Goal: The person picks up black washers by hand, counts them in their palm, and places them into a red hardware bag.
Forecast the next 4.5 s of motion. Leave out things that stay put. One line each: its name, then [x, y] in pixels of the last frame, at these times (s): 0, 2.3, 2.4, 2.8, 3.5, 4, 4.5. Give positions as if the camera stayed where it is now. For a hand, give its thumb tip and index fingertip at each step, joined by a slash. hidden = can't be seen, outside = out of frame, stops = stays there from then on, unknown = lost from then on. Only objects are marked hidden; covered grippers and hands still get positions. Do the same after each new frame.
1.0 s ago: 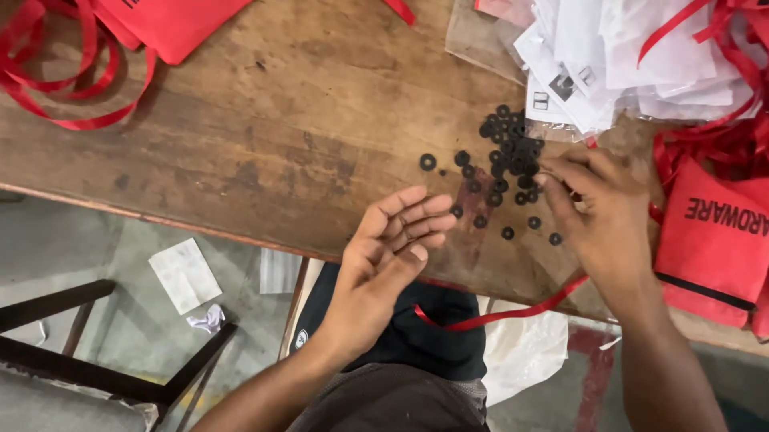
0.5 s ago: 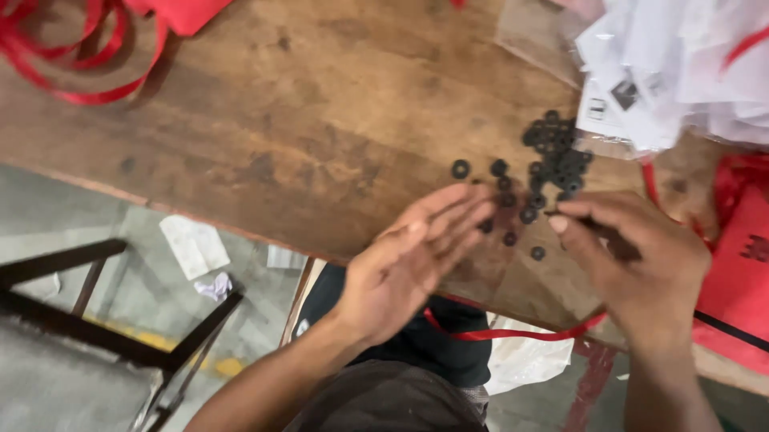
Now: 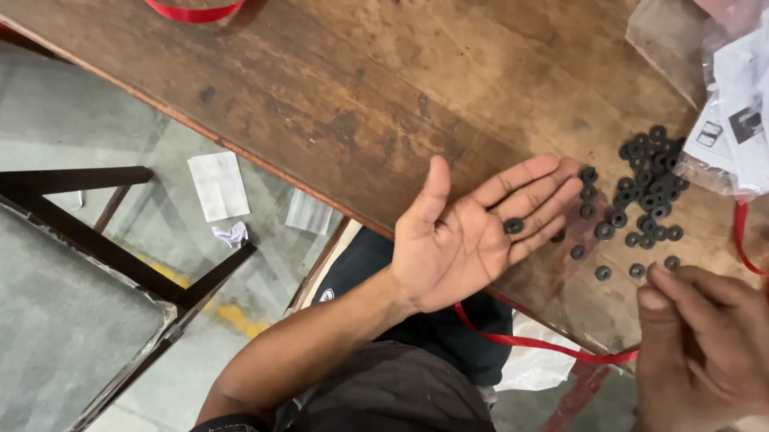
black washer: [513, 226] hidden hidden [525, 191] [541, 198] [540, 196] [543, 203]

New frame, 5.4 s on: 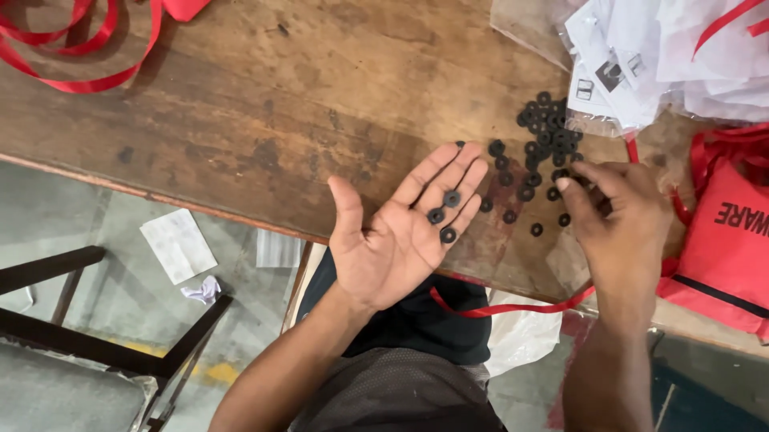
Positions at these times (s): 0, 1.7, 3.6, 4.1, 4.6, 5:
black washer: [435, 216] hidden hidden hidden hidden [460, 215]
black washer: [447, 235] hidden hidden hidden hidden [474, 237]
black washer: [452, 198] hidden hidden hidden hidden [479, 194]
black washer: [561, 176] hidden hidden hidden hidden [490, 219]
right hand: [570, 184]/[580, 167] [512, 342]/[528, 316] [495, 334]/[501, 330] [481, 319]/[489, 299] [507, 385]/[523, 384] [499, 335]/[515, 332]

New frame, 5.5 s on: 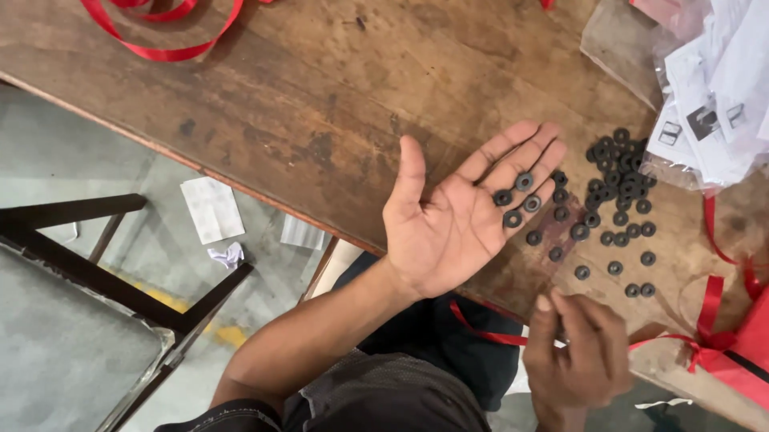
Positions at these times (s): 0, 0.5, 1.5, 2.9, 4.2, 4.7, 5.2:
black washer: hidden hidden hidden [463, 246] [480, 246] stops
left hand: [405, 132]/[535, 127] [411, 131]/[539, 123] [401, 127]/[526, 112] [386, 139]/[524, 122] [401, 142]/[526, 127] [397, 145]/[517, 123] [394, 147]/[516, 128]
right hand: [546, 294]/[556, 288] [540, 289]/[551, 286] [689, 216]/[698, 194] [612, 322]/[621, 312] [705, 279]/[706, 254] [647, 286]/[658, 269] [653, 250]/[657, 229]

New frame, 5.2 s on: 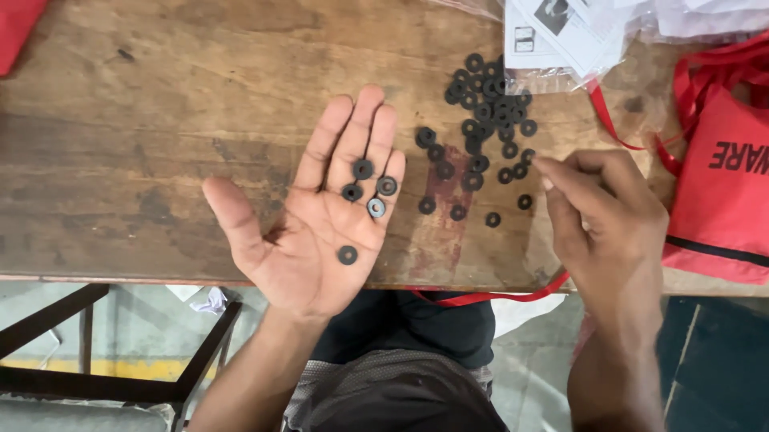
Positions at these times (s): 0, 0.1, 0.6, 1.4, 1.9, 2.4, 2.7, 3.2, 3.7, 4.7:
black washer: [352, 191] [352, 192] [347, 197] [354, 203] [348, 206] [351, 205] [353, 205] [348, 204] [346, 207] hidden
black washer: [375, 208] [377, 207] [371, 213] [367, 223] [365, 229] [367, 228] [368, 228] [365, 224] [363, 229] hidden
black washer: [362, 168] [363, 169] [359, 174] [366, 180] [360, 183] [362, 182] [365, 182] [360, 179] [358, 183] hidden
black washer: [386, 186] [387, 185] [383, 191] [379, 201] [376, 207] [378, 205] [379, 206] [376, 204] [374, 206] hidden
black washer: [347, 254] [347, 255] [340, 261] [342, 270] [337, 273] [338, 271] [340, 271] [337, 272] [334, 274] hidden
left hand: [204, 183]/[344, 104] [198, 178]/[344, 103] [185, 180]/[343, 105] [214, 171]/[360, 109] [201, 177]/[351, 106] [201, 176]/[353, 106] [204, 176]/[357, 107] [199, 177]/[354, 106] [193, 183]/[352, 107] [265, 201]/[371, 161]
right hand: [549, 184]/[543, 162] [543, 170]/[527, 145] [514, 139]/[521, 112] [342, 264]/[336, 236] [413, 273]/[405, 254] [388, 291]/[348, 272] [385, 287]/[343, 271] [414, 266]/[381, 220] [415, 252]/[406, 186] [400, 165]/[369, 161]

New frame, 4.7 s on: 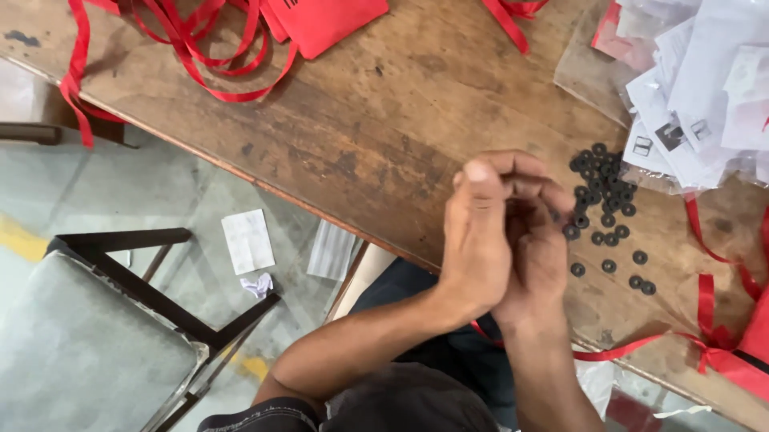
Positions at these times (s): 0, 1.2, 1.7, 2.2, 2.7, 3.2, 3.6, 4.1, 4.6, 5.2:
black washer: hidden [502, 223] [505, 218] [526, 231] [555, 257] [535, 232] [548, 231] [532, 202] hidden hidden
red hardware bag: hidden hidden hidden hidden [441, 168] [435, 152] [447, 150] [454, 138] [490, 143] [463, 152]
right hand: [529, 203]/[508, 193] [538, 202]/[492, 193] [540, 196]/[498, 191] [569, 212]/[523, 200] [606, 238]/[545, 220] [588, 208]/[534, 201] [604, 209]/[545, 196] [593, 161]/[529, 158] [654, 112]/[488, 102] [609, 137]/[461, 128]

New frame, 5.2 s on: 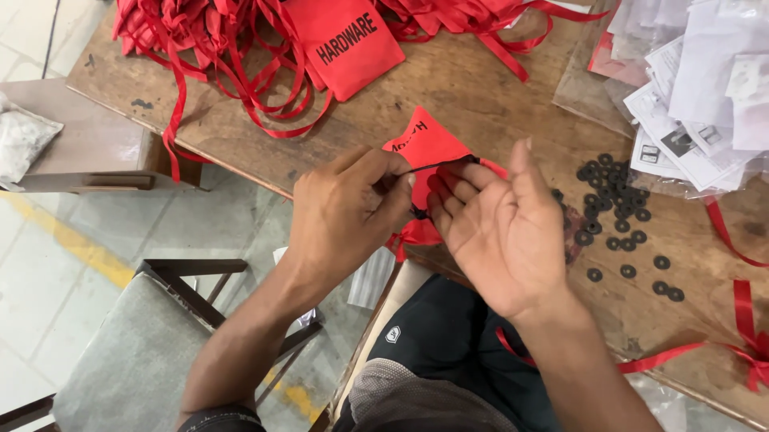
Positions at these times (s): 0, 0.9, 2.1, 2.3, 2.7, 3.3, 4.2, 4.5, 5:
red hardware bag: [429, 162] [490, 158] [373, 143] stops
plastic packet with white paper: hidden [725, 140] [505, 164] [482, 181] [467, 198] [495, 214] [557, 261] [539, 273] [542, 257]
plastic packet with instruction sheet: hidden hidden [582, 98] [569, 100] [644, 71] outside [544, 247] [517, 268] [526, 254]
left hand: [403, 182]/[402, 168] [454, 165]/[448, 160] [528, 173]/[564, 152] [478, 173]/[511, 159] [472, 188]/[465, 157] [465, 192]/[486, 158] [520, 226]/[545, 201] [504, 251]/[504, 248] [515, 248]/[530, 255]
right hand: [532, 142]/[436, 150] [702, 148]/[721, 126] [603, 260]/[557, 224] [611, 118]/[633, 78] [703, 67]/[713, 46] outside/[726, 122] [594, 238]/[594, 201] [611, 289]/[589, 262] [567, 277]/[574, 255]

